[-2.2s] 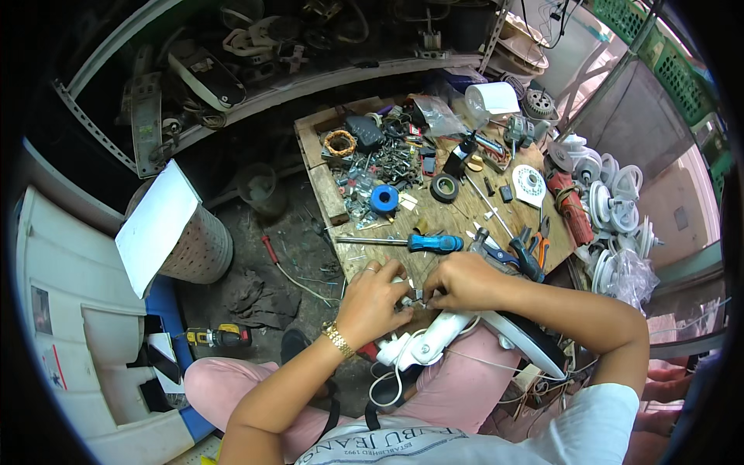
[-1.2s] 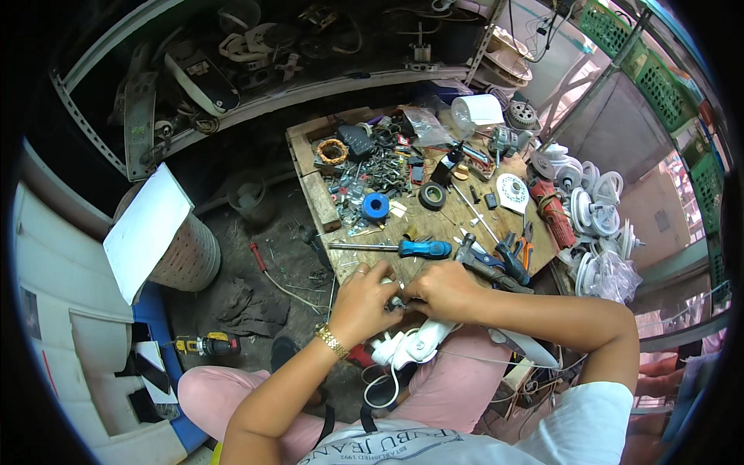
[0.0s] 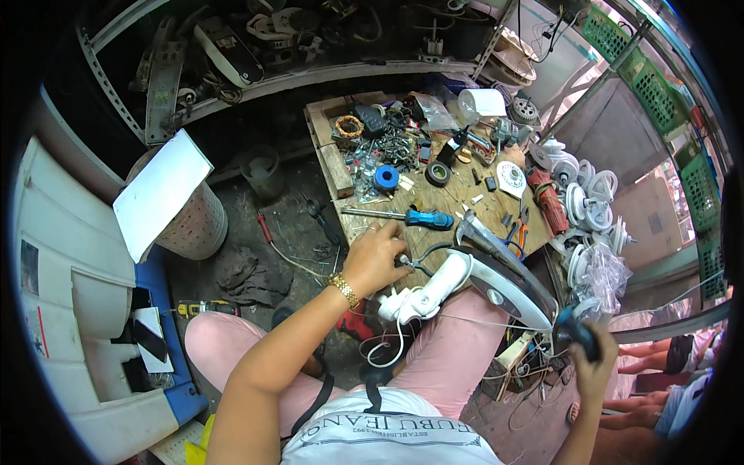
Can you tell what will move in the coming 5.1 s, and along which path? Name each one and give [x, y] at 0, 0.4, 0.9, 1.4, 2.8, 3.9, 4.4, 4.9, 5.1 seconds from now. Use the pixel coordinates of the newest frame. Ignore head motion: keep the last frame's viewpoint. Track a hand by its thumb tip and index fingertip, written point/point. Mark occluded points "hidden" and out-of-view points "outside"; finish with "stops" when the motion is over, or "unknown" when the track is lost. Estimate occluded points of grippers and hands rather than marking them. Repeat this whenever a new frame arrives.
long screwdriver with black and blue handle: [570, 328] [514, 350] [514, 344] [517, 340] [519, 341] [513, 342] [510, 347] [504, 348] [502, 349]
right hand: [572, 348]/[587, 326] [520, 374]/[534, 351] [524, 368]/[537, 345] [535, 367]/[553, 346] [554, 361]/[577, 327] [556, 362]/[567, 328] [542, 361]/[568, 327] [536, 364]/[567, 336] [537, 369]/[560, 342]

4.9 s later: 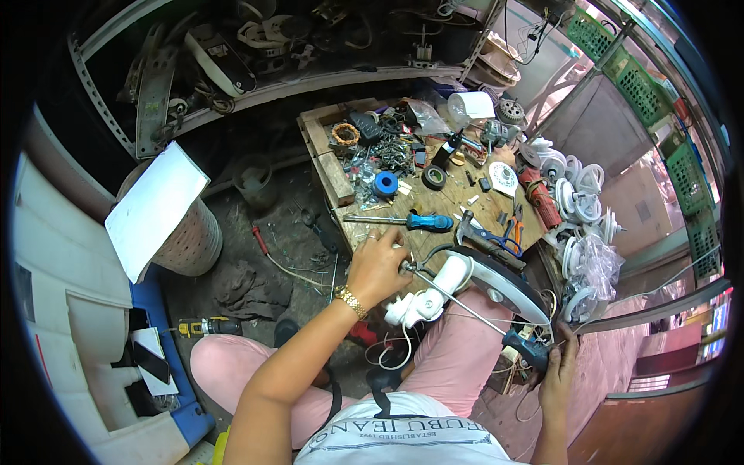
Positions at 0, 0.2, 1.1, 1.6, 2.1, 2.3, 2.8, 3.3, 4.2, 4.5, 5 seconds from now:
long screwdriver with black and blue handle: [515, 341] [513, 342] [508, 345] [510, 345] [506, 345] [510, 342] [505, 347] [575, 306] [508, 285] [501, 281] [473, 259]
round fan motor with white gearbox: [403, 266] [403, 266] [396, 266] [396, 267] [395, 266] [395, 266] [390, 264] [369, 277] [383, 300] stops
white fan stand with black-rimmed base: [467, 269] [467, 269] [467, 269] [467, 269] [467, 269] [467, 269] [467, 269] [465, 298] [495, 343] [482, 337] [483, 331]
small black wired capacitor: hidden hidden hidden hidden hidden hidden hidden [385, 266] [415, 294] [409, 293] [408, 296]
right hand: [546, 354]/[572, 325] [547, 358]/[565, 331] [544, 359]/[558, 335] [557, 354]/[557, 338] [534, 360]/[539, 343] [548, 356]/[548, 343] [533, 360]/[528, 356] [585, 321]/[579, 316] [512, 300]/[514, 294] [502, 301]/[507, 282] [487, 272]/[479, 257]

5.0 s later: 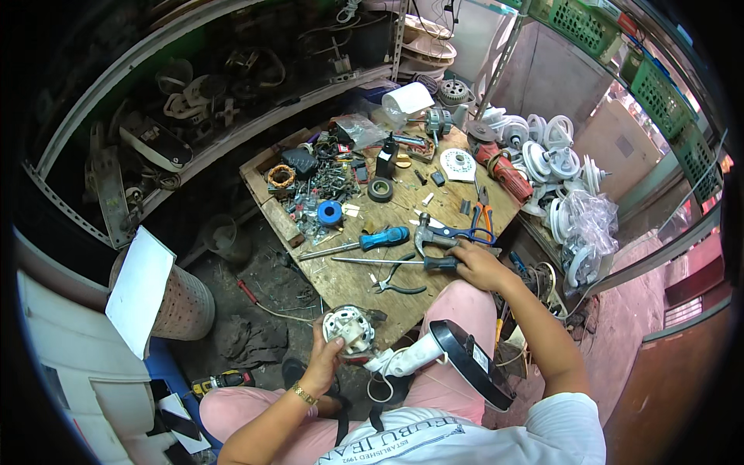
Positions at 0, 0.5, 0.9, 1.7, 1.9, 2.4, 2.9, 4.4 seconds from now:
small black wired capacitor: [378, 316] [380, 319] [376, 319] [379, 307] [374, 299] [380, 304] [382, 305] [380, 319]
right hand: [459, 268]/[447, 255] [448, 202]/[449, 198] [400, 269]/[401, 265] [391, 315]/[387, 301] [379, 307]/[375, 293] [384, 310]/[379, 293] [386, 311]/[378, 294] [392, 311]/[383, 316]

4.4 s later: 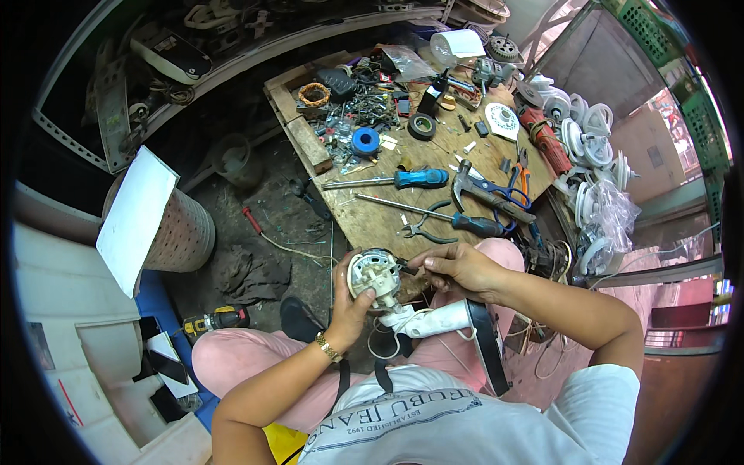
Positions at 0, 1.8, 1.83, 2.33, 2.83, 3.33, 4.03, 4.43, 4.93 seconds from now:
long screwdriver with black and blue handle: [462, 221] [486, 189] [496, 183] [544, 274] [517, 277] [510, 333] [477, 333] [487, 321] [488, 334]
left hand: [372, 289]/[360, 254] [363, 281]/[356, 250] stops
right hand: [425, 261]/[412, 265] [521, 194]/[525, 184] [535, 189]/[543, 177] [667, 284]/[668, 221] [627, 280]/[628, 220] [560, 360]/[602, 302] [516, 318]/[503, 267] [518, 309]/[494, 233] [524, 312]/[496, 275]

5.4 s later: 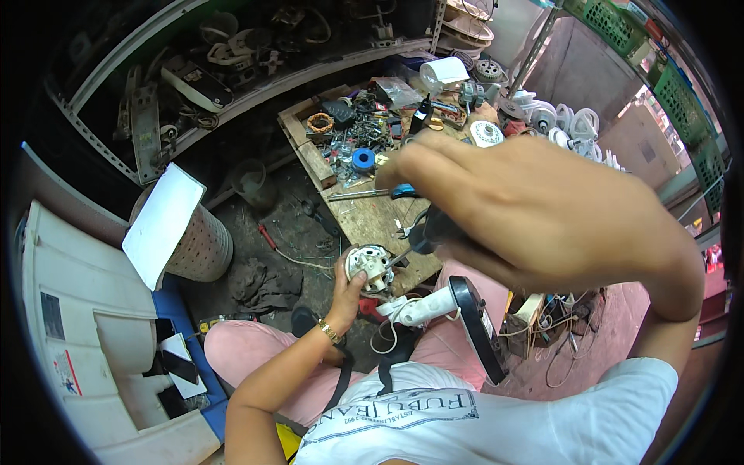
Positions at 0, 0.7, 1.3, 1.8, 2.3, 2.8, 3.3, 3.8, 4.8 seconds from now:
long screwdriver with black and blue handle: [423, 238] [415, 243] [419, 244] [412, 249] [415, 246] [489, 212] [532, 190] [514, 208] [510, 203]
round fan motor with white gearbox: [370, 269] [369, 268] [370, 268] [370, 269] [369, 268] [370, 268] [369, 271] [362, 279] [385, 291]
white fan stand with black-rimmed base: [455, 301] [453, 300] [454, 300] [455, 303] [453, 302] [454, 308] [453, 304] [443, 318] [486, 348]
small black wired capacitor: [401, 262] hidden hidden hidden hidden hidden [398, 265] [392, 272] [431, 254]
left hand: [362, 272]/[356, 250] [363, 272]/[355, 249] [364, 272]/[356, 251] [364, 272]/[355, 250] [364, 272]/[356, 252] [367, 271]/[356, 251] [361, 272]/[347, 254] [351, 286]/[350, 263] [389, 344]/[351, 232]
right hand: [454, 224]/[412, 190] [444, 234]/[401, 194] [449, 245]/[427, 203] [439, 260]/[411, 219] [438, 254]/[411, 214] [445, 284]/[407, 269] [571, 176]/[578, 167] [539, 215]/[538, 218] [435, 286]/[424, 237]

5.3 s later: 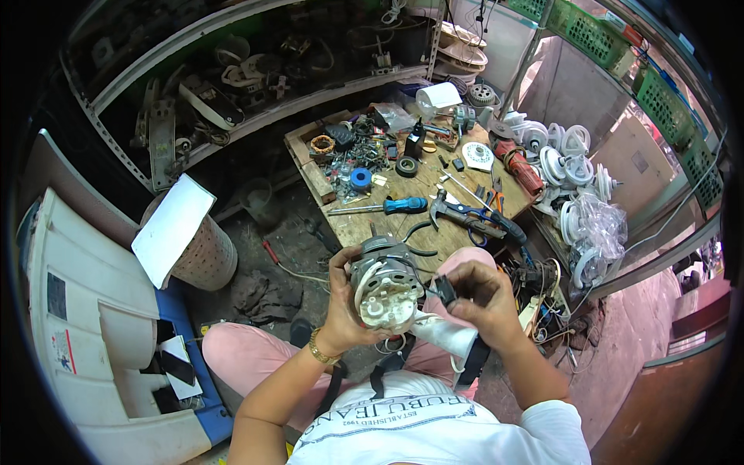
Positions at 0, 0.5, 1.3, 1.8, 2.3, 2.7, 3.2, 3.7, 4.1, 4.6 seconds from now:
round fan motor with white gearbox: [386, 288] [385, 291] [376, 291] [374, 286] [390, 274] [390, 277] [390, 281] [384, 285] stops
white fan stand with black-rimmed base: [466, 343] [460, 368] [462, 362] [443, 331] [451, 322] [452, 320] [450, 324] stops
small black wired capacitor: [444, 289] [423, 313] [403, 307] [406, 283] [412, 232] [409, 234] [407, 240] [400, 235] stops
left hand: [393, 335]/[357, 244] [395, 337]/[360, 251] [377, 326]/[357, 259] [384, 299]/[355, 271] [403, 280]/[368, 258] [379, 275]/[375, 261] [379, 280]/[376, 264] [378, 263]/[375, 247] [388, 250]/[388, 249] [386, 250]/[386, 248]
right hand: [441, 311]/[444, 282] [420, 336]/[432, 308] [401, 328]/[415, 298] [405, 289]/[400, 283] [420, 222]/[409, 242] [412, 221]/[407, 233] [408, 228]/[403, 237] [400, 222]/[397, 235] [399, 223]/[395, 232] [401, 236]/[399, 230]

